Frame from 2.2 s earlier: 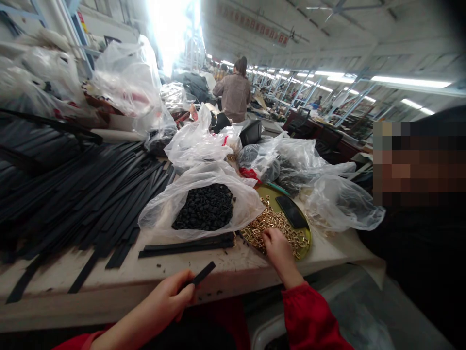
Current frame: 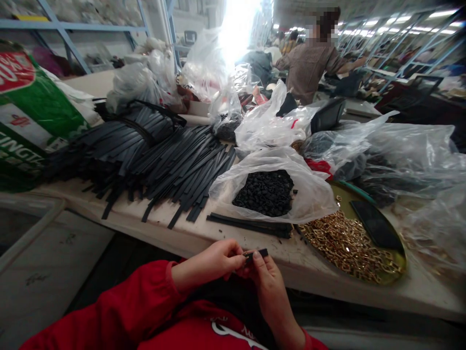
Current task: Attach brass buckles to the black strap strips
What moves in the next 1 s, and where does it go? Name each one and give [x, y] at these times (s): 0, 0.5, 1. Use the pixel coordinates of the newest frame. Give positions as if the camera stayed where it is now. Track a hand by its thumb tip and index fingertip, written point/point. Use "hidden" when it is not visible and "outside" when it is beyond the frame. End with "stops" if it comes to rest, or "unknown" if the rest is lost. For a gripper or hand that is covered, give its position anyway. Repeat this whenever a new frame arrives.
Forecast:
black strap strip: [255, 255] [251, 256] [244, 243]
left hand: [250, 257]/[243, 262] [245, 258]/[238, 262] [243, 245]/[246, 248]
right hand: [252, 254]/[246, 258] [247, 257]/[249, 261] [265, 220]/[263, 225]

